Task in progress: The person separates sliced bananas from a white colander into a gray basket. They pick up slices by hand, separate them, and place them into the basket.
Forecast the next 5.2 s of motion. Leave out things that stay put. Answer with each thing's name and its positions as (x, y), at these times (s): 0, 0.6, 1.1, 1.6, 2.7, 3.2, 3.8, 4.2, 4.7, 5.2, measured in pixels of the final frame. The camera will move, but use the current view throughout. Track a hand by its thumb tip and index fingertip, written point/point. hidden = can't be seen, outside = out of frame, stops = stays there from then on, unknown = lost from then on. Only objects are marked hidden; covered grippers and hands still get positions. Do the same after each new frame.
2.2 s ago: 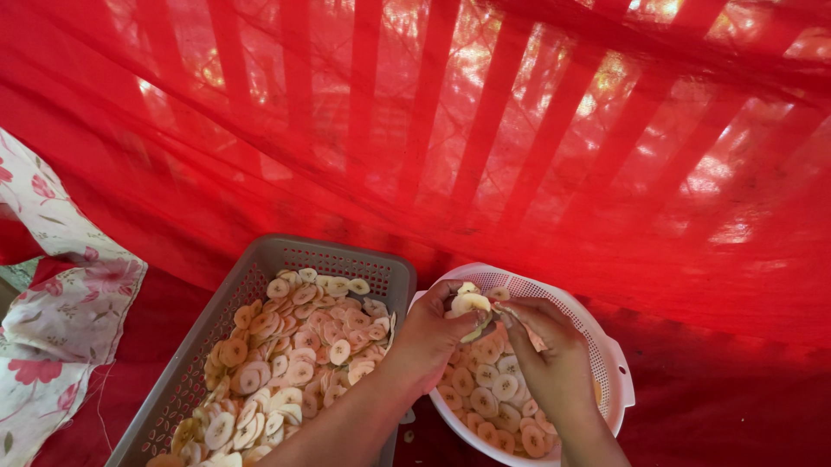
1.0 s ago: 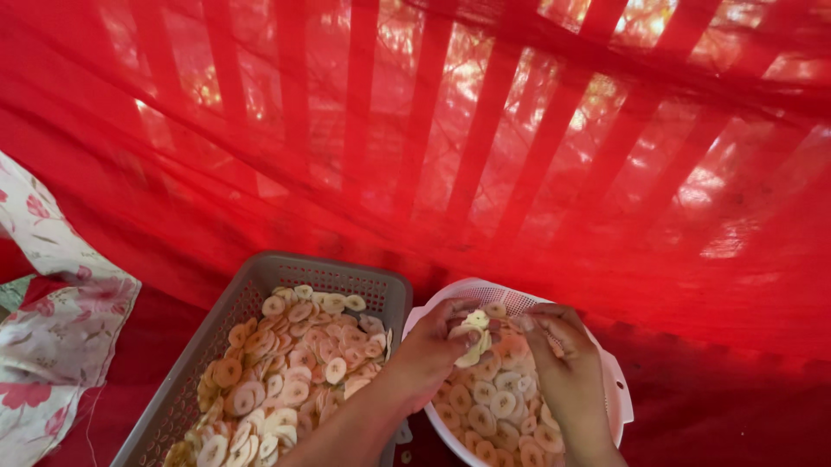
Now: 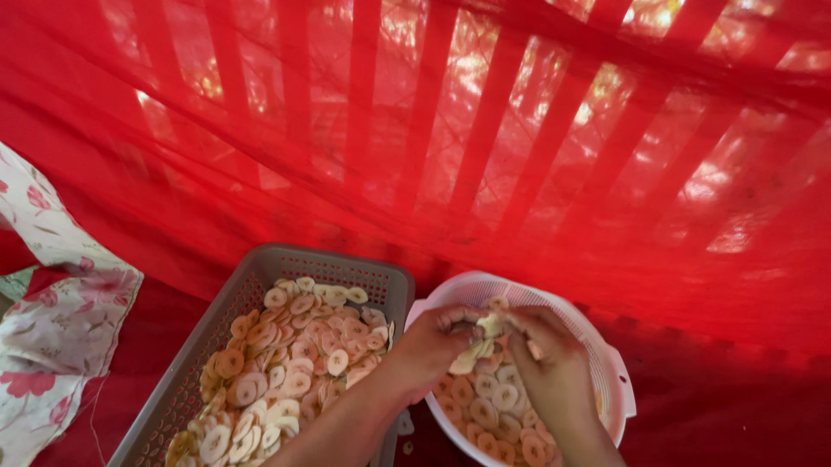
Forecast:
handful of banana slices: (480, 337) (464, 339) (455, 340) (468, 360) (452, 336) (489, 320) (479, 305) (484, 310) (495, 307) (514, 324)
left hand: (480, 330)/(495, 325) (465, 311)/(482, 310) (455, 300)/(477, 303) (482, 313)/(499, 318) (452, 311)/(462, 298) (482, 331)/(475, 278) (468, 313)/(470, 282) (469, 307)/(476, 304) (475, 307)/(482, 307) (483, 309)/(481, 303)
right hand: (508, 332)/(502, 310) (533, 319)/(525, 303) (506, 329)/(501, 314) (489, 339)/(483, 317) (525, 316)/(523, 312) (490, 330)/(489, 308) (533, 312)/(528, 294) (483, 339)/(487, 305) (521, 317)/(515, 305) (518, 316)/(513, 302)

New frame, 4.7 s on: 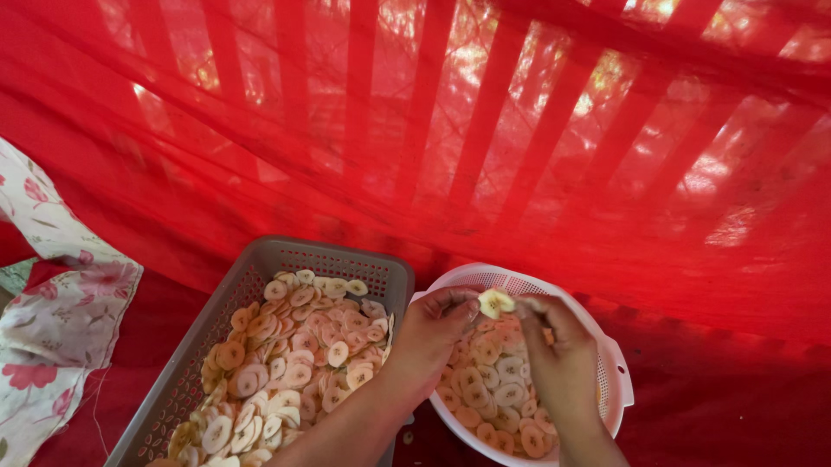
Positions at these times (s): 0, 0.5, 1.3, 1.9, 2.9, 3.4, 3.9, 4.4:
handful of banana slices: (495, 304) (514, 320) hidden hidden hidden hidden hidden hidden
handful of banana slices: hidden hidden (371, 321) (468, 298) (492, 328) (481, 307) (488, 303) (486, 314)
left hand: (475, 304)/(482, 303) (483, 305)/(481, 300) (361, 332)/(378, 318) (463, 288)/(488, 282) (477, 342)/(505, 308) (457, 316)/(485, 284) (459, 309)/(490, 285) (471, 325)/(492, 294)
right hand: (521, 314)/(515, 301) (519, 313)/(513, 299) (535, 308)/(525, 302) (467, 359)/(465, 324) (491, 342)/(499, 312) (515, 320)/(520, 316) (494, 331)/(488, 311) (501, 328)/(505, 296)

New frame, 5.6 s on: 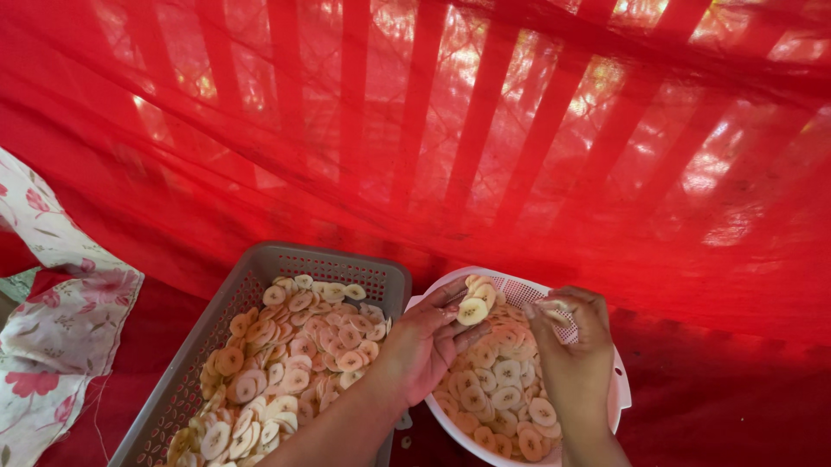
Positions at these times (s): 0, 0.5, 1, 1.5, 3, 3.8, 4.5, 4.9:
handful of banana slices: (475, 302) (485, 303) (487, 304) (491, 311) (485, 321) (487, 320) (473, 326) (480, 318)
left hand: (452, 306)/(473, 281) (463, 309)/(486, 284) (469, 314)/(482, 292) (485, 323)/(497, 297) (475, 314)/(485, 308) (483, 322)/(493, 318) (486, 336)/(486, 324) (463, 298)/(490, 295)
right hand: (529, 312)/(539, 305) (488, 335)/(485, 312) (525, 310)/(524, 295) (505, 328)/(510, 302) (522, 316)/(516, 305) (516, 320)/(509, 313) (495, 327)/(489, 312) (499, 321)/(499, 307)

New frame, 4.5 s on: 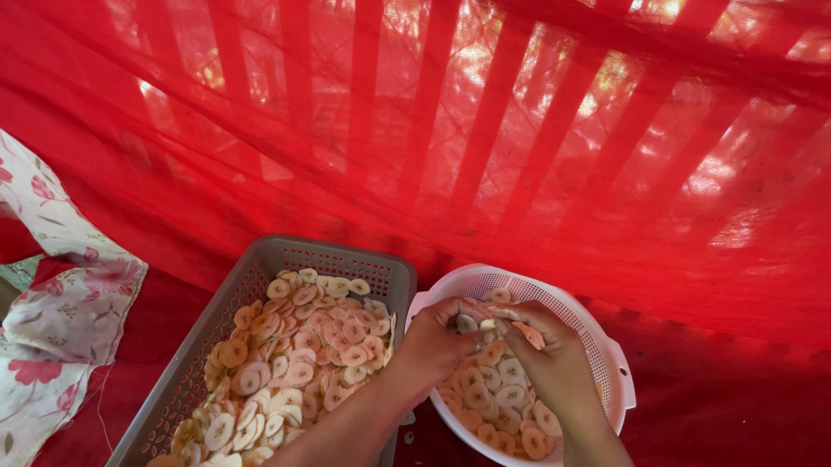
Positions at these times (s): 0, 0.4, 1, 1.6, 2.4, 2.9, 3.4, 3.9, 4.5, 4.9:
handful of banana slices: hidden hidden hidden (376, 345) (381, 302) (474, 306) (484, 313) (478, 308) (488, 313) (476, 313)
left hand: (489, 334)/(489, 322) (466, 296)/(493, 293) (367, 362)/(383, 333) (368, 377)/(375, 335) (374, 295)/(383, 276) (458, 296)/(475, 283) (467, 312)/(477, 284) (478, 335)/(474, 278) (483, 351)/(497, 303) (475, 335)/(477, 286)
right hand: (498, 325)/(493, 310) (503, 320)/(503, 306) (539, 306)/(543, 299) (539, 310)/(544, 295) (511, 323)/(505, 308) (477, 345)/(475, 319) (532, 307)/(528, 291) (502, 320)/(503, 302) (485, 337)/(493, 317) (519, 313)/(530, 286)

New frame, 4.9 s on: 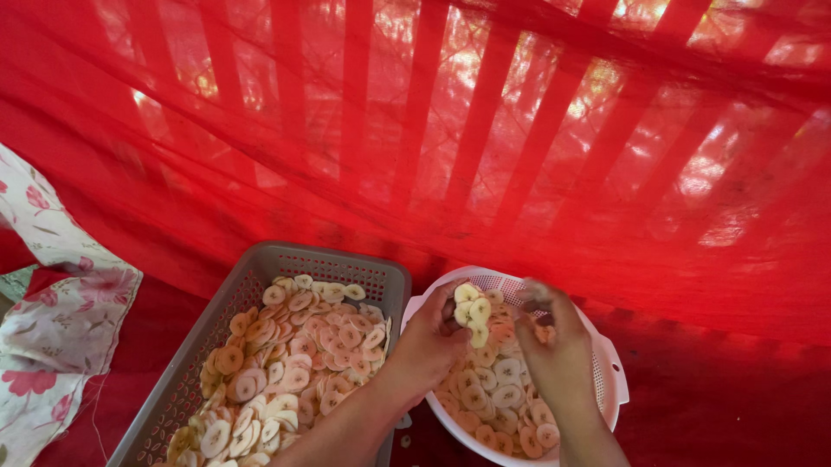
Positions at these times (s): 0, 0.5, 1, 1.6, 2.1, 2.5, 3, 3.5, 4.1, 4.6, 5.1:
handful of banana slices: (471, 313) (472, 314) (464, 298) (461, 298) (461, 295) (463, 296) (467, 300) (483, 312) (495, 314) (466, 307) (478, 326)
left hand: (470, 335)/(472, 285) (475, 334)/(474, 286) (470, 329)/(460, 275) (467, 322)/(449, 269) (468, 317)/(454, 267) (471, 324)/(452, 269) (446, 297)/(463, 275) (471, 319)/(486, 296) (482, 338)/(498, 306) (446, 308)/(465, 294) (470, 326)/(487, 311)
right hand: (514, 312)/(524, 285) (513, 314)/(510, 290) (475, 341)/(473, 314) (512, 313)/(507, 294) (478, 338)/(482, 304) (524, 308)/(522, 294) (497, 323)/(498, 309) (509, 319)/(503, 304) (487, 325)/(496, 299) (516, 313)/(520, 300) (494, 327)/(488, 307)

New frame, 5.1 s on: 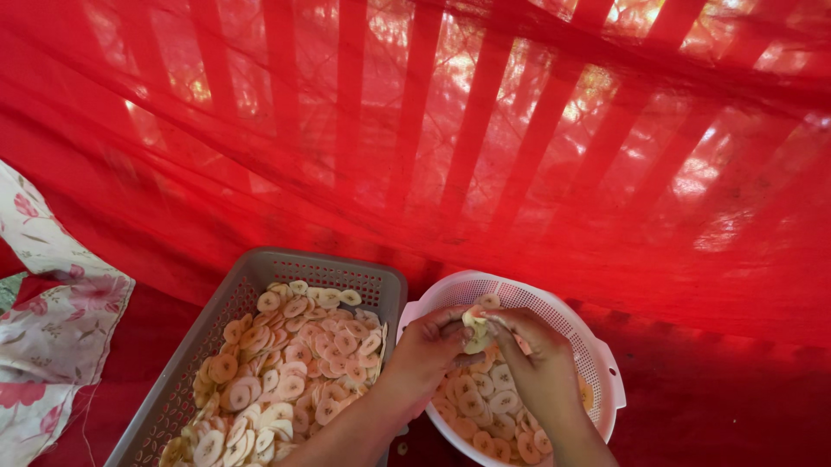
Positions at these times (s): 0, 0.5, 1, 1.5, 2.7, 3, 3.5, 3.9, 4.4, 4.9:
handful of banana slices: (475, 330) (475, 337) (482, 341) (478, 335) (484, 330) (468, 318) (509, 323) hidden hidden hidden
left hand: (467, 330)/(484, 314) (461, 321)/(481, 322) (463, 328)/(478, 323) (456, 317)/(473, 318) (475, 338)/(471, 294) (461, 316)/(446, 277) (449, 297)/(444, 264) (359, 235)/(362, 209) (337, 329)/(331, 310) (361, 335)/(352, 309)
right hand: (491, 330)/(484, 311) (486, 335)/(487, 306) (488, 332)/(486, 317) (494, 328)/(494, 319) (490, 330)/(492, 310) (542, 302)/(533, 287) (518, 323)/(511, 307) (507, 344)/(506, 301) (529, 318)/(523, 298) (523, 317)/(519, 301)

